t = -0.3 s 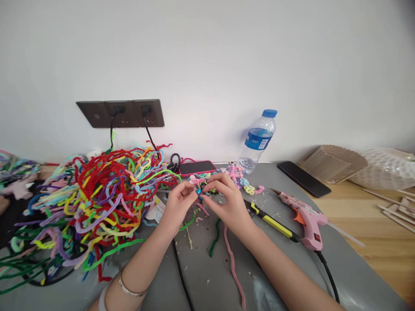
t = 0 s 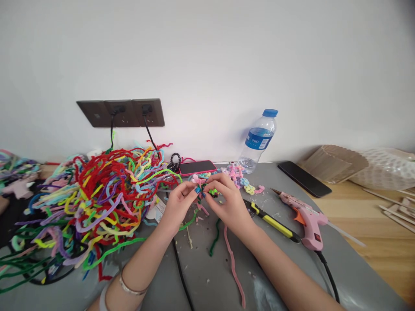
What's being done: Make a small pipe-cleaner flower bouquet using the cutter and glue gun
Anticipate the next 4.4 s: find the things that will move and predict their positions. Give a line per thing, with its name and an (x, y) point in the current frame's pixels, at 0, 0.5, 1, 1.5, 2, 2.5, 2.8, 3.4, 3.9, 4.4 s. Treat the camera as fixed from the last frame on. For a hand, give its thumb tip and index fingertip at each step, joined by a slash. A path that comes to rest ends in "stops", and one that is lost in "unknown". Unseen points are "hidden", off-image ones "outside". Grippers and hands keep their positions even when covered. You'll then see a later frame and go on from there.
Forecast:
small pink pipe-cleaner flower: (197, 181) (193, 176) (201, 181) (198, 177) (214, 182) (215, 180) (214, 178) (208, 182) stops
left hand: (200, 188)/(200, 189) (194, 184)/(192, 183) (203, 190)/(200, 190) (198, 187)/(195, 185) (201, 196)/(203, 194) (198, 188)/(195, 186) (203, 193)/(201, 193) (204, 195)/(202, 190) (207, 198)/(203, 192) (206, 194)/(203, 191)
right hand: (208, 191)/(204, 195) (210, 187)/(207, 191) (207, 190)/(205, 193) (207, 193)/(206, 196) (208, 186)/(208, 186) (212, 180)/(207, 182) (215, 178)/(212, 179) (212, 181)/(211, 182) (210, 183)/(210, 184) (207, 186)/(206, 188)

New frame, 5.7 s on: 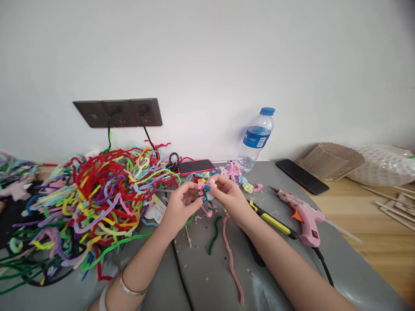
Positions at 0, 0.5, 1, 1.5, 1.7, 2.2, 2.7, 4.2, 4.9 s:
left hand: (202, 198)/(202, 191) (196, 193)/(196, 188) (194, 185)/(196, 180) (197, 187)/(196, 185) (197, 187)/(197, 185) (199, 187)/(198, 184) (192, 181)/(197, 182) (203, 195)/(200, 191) (196, 185)/(199, 185)
right hand: (205, 185)/(210, 187) (211, 178)/(207, 184) (203, 188)/(206, 180) (204, 190)/(202, 179) (204, 189)/(203, 179) (206, 188)/(203, 177) (207, 186)/(206, 176) (202, 189)/(202, 188) (206, 186)/(209, 183)

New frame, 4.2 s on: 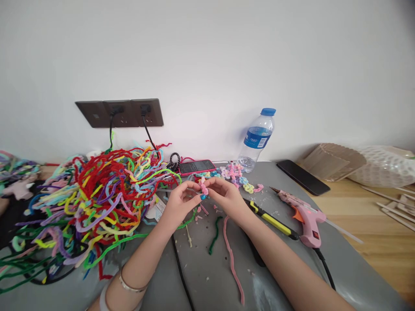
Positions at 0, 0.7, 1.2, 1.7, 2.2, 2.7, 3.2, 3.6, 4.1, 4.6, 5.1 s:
small pink pipe-cleaner flower: (203, 186) (202, 180) (202, 182) (206, 177) (229, 167) (218, 172) (207, 181) (206, 182) (204, 183) (199, 182) (190, 179)
short dark green pipe cleaner: (216, 235) (216, 235) (216, 235) (216, 235) (216, 235) (216, 235) (216, 235) (216, 235) (216, 235) (216, 235) (208, 230)
left hand: (204, 195)/(201, 191) (197, 185)/(199, 185) (195, 183)/(199, 184) (202, 190)/(201, 188) (193, 182)/(197, 181) (199, 188)/(198, 181) (204, 189)/(203, 190) (205, 191)/(203, 191) (201, 189)/(201, 187) (201, 189)/(198, 183) (194, 184)/(189, 176)
right hand: (203, 189)/(203, 188) (207, 186)/(210, 183) (206, 186)/(210, 186) (212, 179)/(217, 180) (226, 171)/(229, 166) (220, 179)/(220, 169) (212, 189)/(209, 178) (211, 191)/(207, 180) (211, 193)/(208, 185) (218, 194)/(216, 197) (222, 217)/(218, 221)

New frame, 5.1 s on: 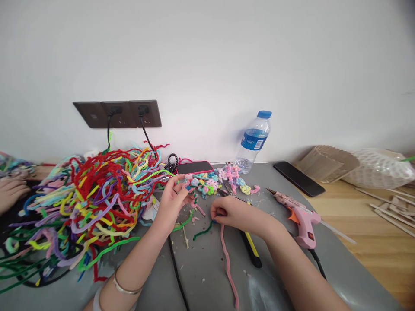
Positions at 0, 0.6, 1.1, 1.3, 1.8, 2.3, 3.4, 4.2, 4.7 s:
small pink pipe-cleaner flower: (187, 180) (209, 196) (210, 209) (207, 210) stops
long pink pipe cleaner: (228, 261) (228, 261) (228, 261) (228, 261) (228, 260) (203, 218) (185, 183) (193, 177) (199, 190)
left hand: (191, 185)/(186, 177) (207, 204)/(205, 194) (206, 213)/(209, 210) (200, 205)/(205, 206) (195, 199)/(201, 196) (191, 194)/(196, 189) (195, 188)/(194, 186) (201, 194)/(198, 193) (199, 191)/(196, 189)
right hand: (219, 218)/(215, 222) (212, 187)/(212, 196) (219, 182)/(217, 190) (218, 192)/(222, 201) (230, 222)/(230, 224) (219, 192)/(223, 197) (210, 187)/(209, 186) (202, 195)/(203, 195) (202, 195)/(203, 201)

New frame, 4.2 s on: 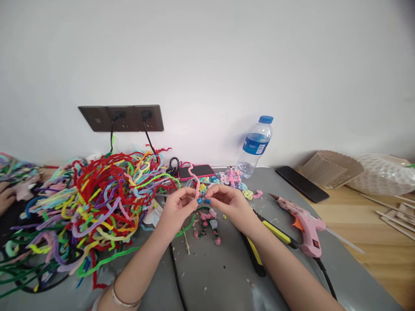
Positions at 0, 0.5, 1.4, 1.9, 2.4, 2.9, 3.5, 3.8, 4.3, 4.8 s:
long pink pipe cleaner: (196, 181) (201, 195) hidden hidden hidden hidden hidden hidden hidden hidden
left hand: (203, 199)/(200, 197) (201, 195)/(198, 193) (202, 198)/(199, 197) (208, 203)/(205, 204) (210, 205)/(207, 206) (202, 197)/(201, 200) (207, 204)/(203, 206) (206, 202)/(203, 205) (201, 194)/(198, 199) (202, 196)/(202, 201)
right hand: (204, 200)/(206, 200) (205, 200)/(205, 205) (208, 198)/(206, 203) (214, 193)/(212, 200) (213, 195)/(210, 201) (215, 196)/(211, 200) (209, 199)/(204, 199) (210, 200)/(205, 201) (209, 203)/(203, 204) (212, 195)/(206, 198)

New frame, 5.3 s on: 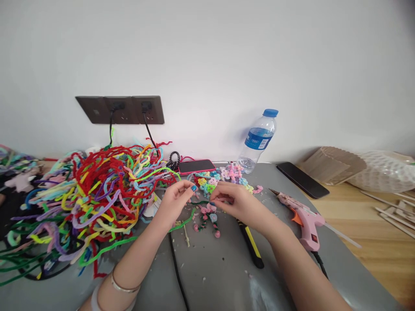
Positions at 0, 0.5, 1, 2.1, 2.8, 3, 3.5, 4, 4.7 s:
long pink pipe cleaner: hidden hidden hidden hidden (223, 210) (223, 217) (219, 210) (216, 206) (208, 194)
left hand: (198, 189)/(196, 191) (196, 188)/(196, 190) (196, 190)/(197, 192) (205, 197)/(196, 205) (198, 188)/(198, 188) (217, 207)/(216, 211) (222, 214)/(218, 218) (212, 209)/(214, 212) (199, 198)/(203, 200)
right hand: (214, 199)/(212, 205) (209, 212)/(207, 217) (210, 215)/(209, 217) (230, 178)/(230, 181) (235, 176)/(230, 182) (220, 189)/(219, 194) (214, 189)/(216, 194) (216, 191)/(223, 193) (210, 190)/(217, 188)

